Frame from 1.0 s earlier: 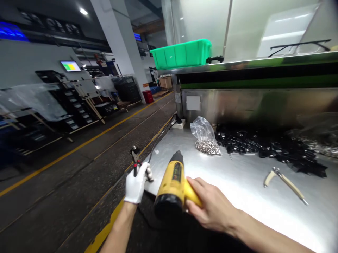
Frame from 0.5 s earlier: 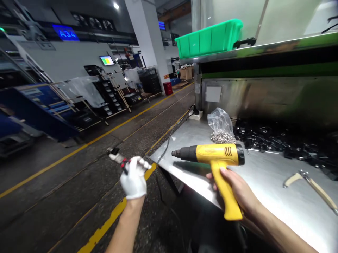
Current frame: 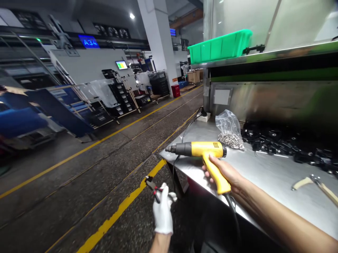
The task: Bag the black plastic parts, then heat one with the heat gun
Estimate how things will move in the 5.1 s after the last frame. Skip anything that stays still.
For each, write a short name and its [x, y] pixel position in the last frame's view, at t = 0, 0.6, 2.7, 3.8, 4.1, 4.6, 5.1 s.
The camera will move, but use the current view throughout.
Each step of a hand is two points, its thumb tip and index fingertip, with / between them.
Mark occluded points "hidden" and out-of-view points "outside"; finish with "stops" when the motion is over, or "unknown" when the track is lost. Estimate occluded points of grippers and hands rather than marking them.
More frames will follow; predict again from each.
yellow heat gun: [205, 150] [205, 151] [194, 146] stops
red and black pliers: [155, 190] [145, 168] [253, 191] [272, 193] [284, 206] [285, 208] [285, 208]
small black plastic part: [149, 180] [142, 163] [254, 172] [283, 183] [305, 206] [303, 210] [301, 209]
bent metal hex key: hidden hidden hidden [289, 147] outside outside outside
left hand: [168, 188]/[166, 185] [156, 165]/[155, 168] [277, 203]/[270, 212] [280, 201]/[277, 196] [289, 214]/[281, 199] [290, 216]/[281, 202] [290, 216]/[282, 201]
right hand: [209, 156]/[204, 168] [201, 162]/[203, 167] [282, 164]/[310, 162] [303, 154]/[295, 149] outside outside outside

